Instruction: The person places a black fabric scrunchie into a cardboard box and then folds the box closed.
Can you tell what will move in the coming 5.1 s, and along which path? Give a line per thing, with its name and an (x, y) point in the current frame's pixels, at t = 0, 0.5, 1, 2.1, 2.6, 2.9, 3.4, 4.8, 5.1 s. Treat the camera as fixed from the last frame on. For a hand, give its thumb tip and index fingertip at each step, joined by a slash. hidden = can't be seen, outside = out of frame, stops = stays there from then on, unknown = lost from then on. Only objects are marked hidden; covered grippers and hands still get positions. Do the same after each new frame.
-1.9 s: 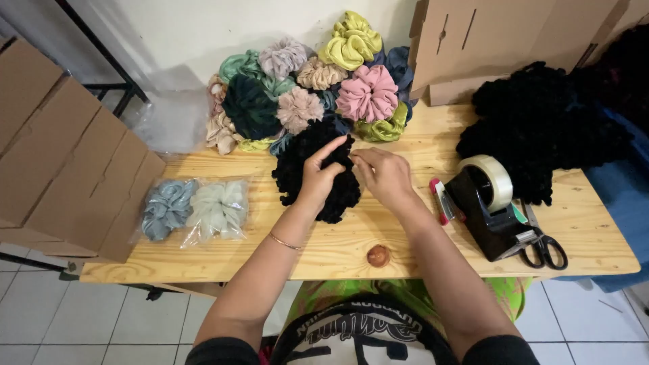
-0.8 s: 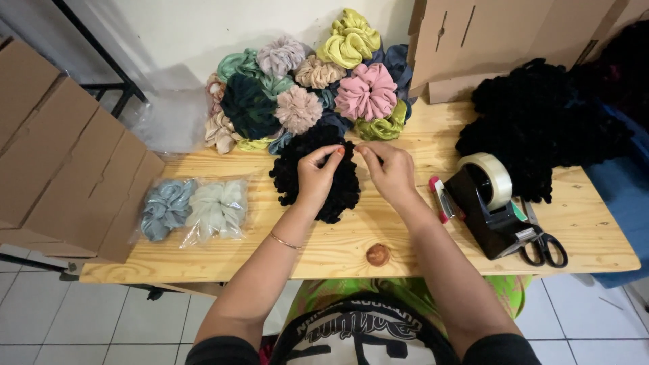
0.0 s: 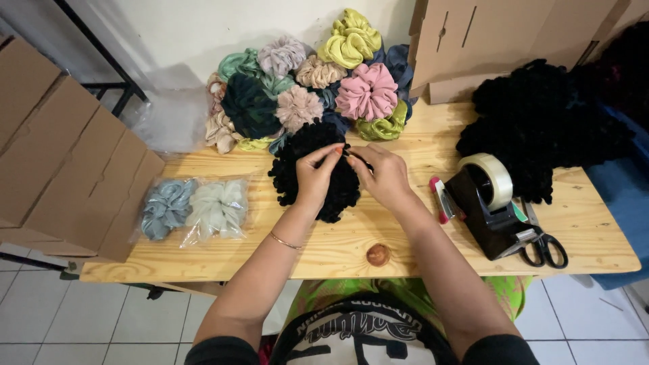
black pom-pom trimmed scrunchie: (315, 170) (317, 171) (318, 172) (332, 178) stops
small black thread snips: (362, 161) (362, 158) (361, 158) (369, 151) (367, 153) (370, 150) (395, 143) (373, 147) (376, 152)
left hand: (342, 153)/(343, 143) (351, 161)/(345, 136) (348, 161)/(343, 134) (349, 164)/(341, 152) (339, 155)/(330, 149) (347, 157)/(331, 153) (347, 156)/(326, 148) (343, 156)/(324, 132) (352, 159)/(326, 139)
right hand: (351, 159)/(350, 150) (351, 157)/(351, 148) (353, 156)/(352, 150) (354, 155)/(359, 141) (348, 162)/(355, 148) (351, 155)/(361, 139) (380, 140)/(380, 135) (362, 152)/(363, 155) (349, 158)/(361, 134)

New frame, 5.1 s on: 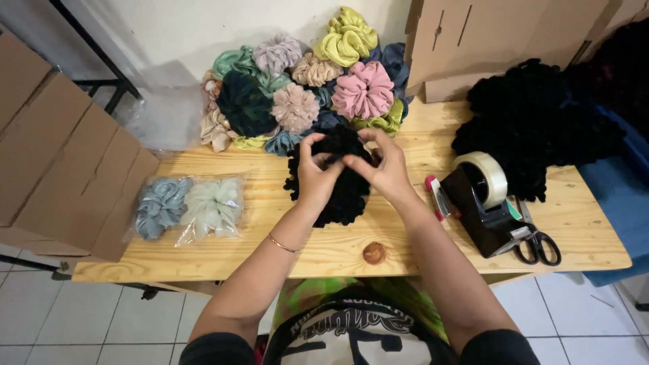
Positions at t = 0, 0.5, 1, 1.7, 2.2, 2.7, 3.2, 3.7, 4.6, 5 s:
black pom-pom trimmed scrunchie: (331, 175) (338, 175) (331, 169) (337, 175) (324, 160) (329, 163) stops
small black thread snips: (373, 151) (385, 140) (376, 149) (373, 143) (385, 144) (382, 145) (388, 143) (371, 149) (381, 144) (373, 151)
left hand: (349, 157)/(323, 138) (346, 167)/(342, 155) (349, 163)/(343, 154) (354, 166)/(340, 148) (346, 162)/(334, 130) (354, 169)/(343, 133) (358, 174)/(346, 135) (352, 166)/(339, 129) (363, 167)/(345, 125) (346, 158)/(324, 120)
right hand: (346, 157)/(358, 133) (370, 138)/(370, 133) (357, 147)/(361, 141) (359, 142)/(361, 135) (364, 139)/(373, 134) (365, 138)/(371, 127) (370, 132)/(372, 129) (352, 152)/(360, 139) (363, 141)/(365, 144) (348, 159)/(354, 146)

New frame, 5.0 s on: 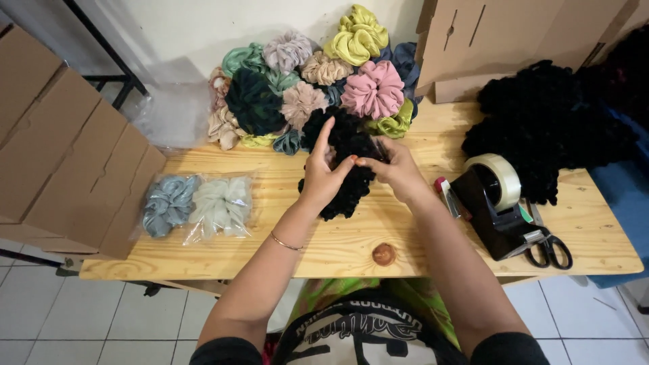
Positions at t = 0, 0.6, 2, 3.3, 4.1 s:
left hand: (354, 157)/(333, 118) (354, 162)/(339, 134) (361, 164)/(349, 140) (353, 158)/(346, 139) (357, 154)/(347, 135)
right hand: (357, 158)/(362, 145) (356, 152)/(363, 138) (387, 134)/(374, 132) (368, 151)/(363, 141) (367, 153)/(367, 141)

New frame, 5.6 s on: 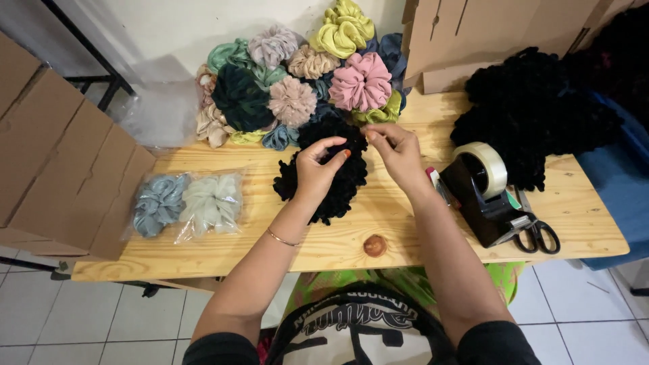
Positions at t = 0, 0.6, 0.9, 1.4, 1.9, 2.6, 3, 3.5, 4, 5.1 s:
black pom-pom trimmed scrunchie: (323, 168) (325, 165) (328, 167) (328, 174) (327, 171) (332, 159) (332, 159) (334, 160) (314, 150) (313, 159)
small black thread snips: (381, 138) (368, 143) (369, 139) (370, 141) (384, 142) (383, 178) (385, 176) (391, 159) (367, 139) (357, 149)
left hand: (350, 152)/(346, 138) (339, 156)/(335, 136) (351, 161)/(351, 134) (349, 166)/(349, 138) (345, 150)/(342, 137) (349, 144)/(351, 136) (346, 143)/(346, 134) (347, 153)/(360, 131) (344, 146)/(347, 136) (340, 151)/(334, 141)
right hand: (368, 130)/(363, 124) (357, 148)/(361, 132) (353, 143)/(358, 128) (350, 136)/(354, 128) (367, 138)/(364, 127) (375, 177)/(362, 168) (381, 177)/(366, 164) (385, 158)/(375, 145) (360, 135)/(353, 124) (352, 148)/(344, 137)

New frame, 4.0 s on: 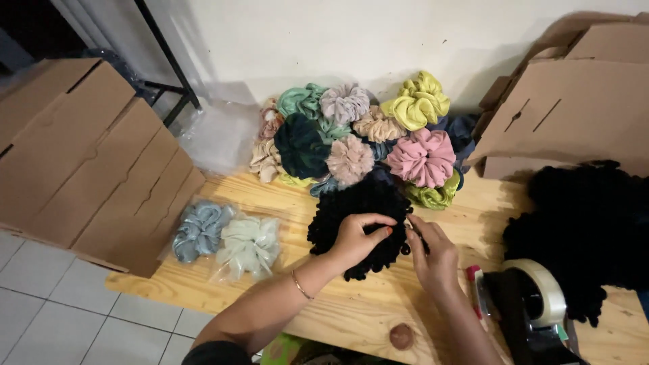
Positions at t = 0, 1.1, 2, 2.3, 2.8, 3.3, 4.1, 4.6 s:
black pom-pom trimmed scrunchie: (360, 225) (355, 230) (358, 234) (362, 238) (361, 236) stops
small black thread snips: (419, 236) (406, 243) (418, 252) (422, 239) (419, 247) (438, 234) (421, 241) (427, 244)
left hand: (391, 229)/(397, 221) (384, 230)/(381, 217) (384, 226)/(381, 217) (393, 236)/(392, 225) (389, 231)/(381, 220) (387, 231)/(386, 222) (388, 237)/(390, 217) (389, 236)/(390, 214)
right hand: (412, 230)/(408, 215) (401, 240)/(396, 226) (405, 241)/(398, 234) (406, 236)/(416, 218) (398, 242)/(414, 224) (425, 226)/(426, 217) (408, 237)/(406, 224) (416, 233)/(408, 224)

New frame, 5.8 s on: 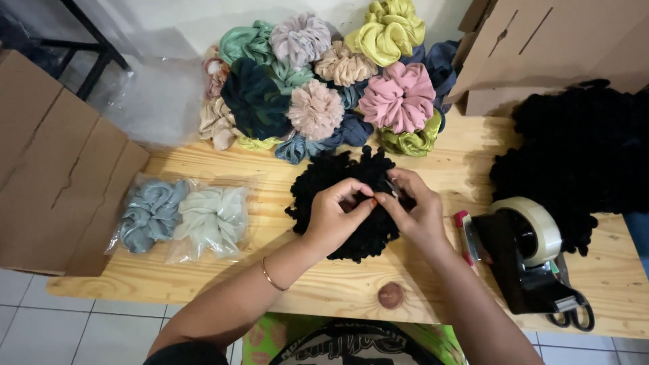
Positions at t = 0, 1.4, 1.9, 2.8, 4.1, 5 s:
small black thread snips: (398, 192) (423, 174) (412, 200) (400, 196) (404, 191) (417, 193)
left hand: (374, 204)/(372, 193) (366, 206)/(373, 186) (370, 196)/(369, 179) (364, 188)/(363, 179) (360, 197)/(370, 181) (371, 197)/(377, 189)
right hand: (380, 197)/(390, 171) (406, 174)/(405, 170) (395, 193)/(384, 183) (383, 191)/(377, 182) (401, 188)/(388, 173) (406, 183)/(398, 171)

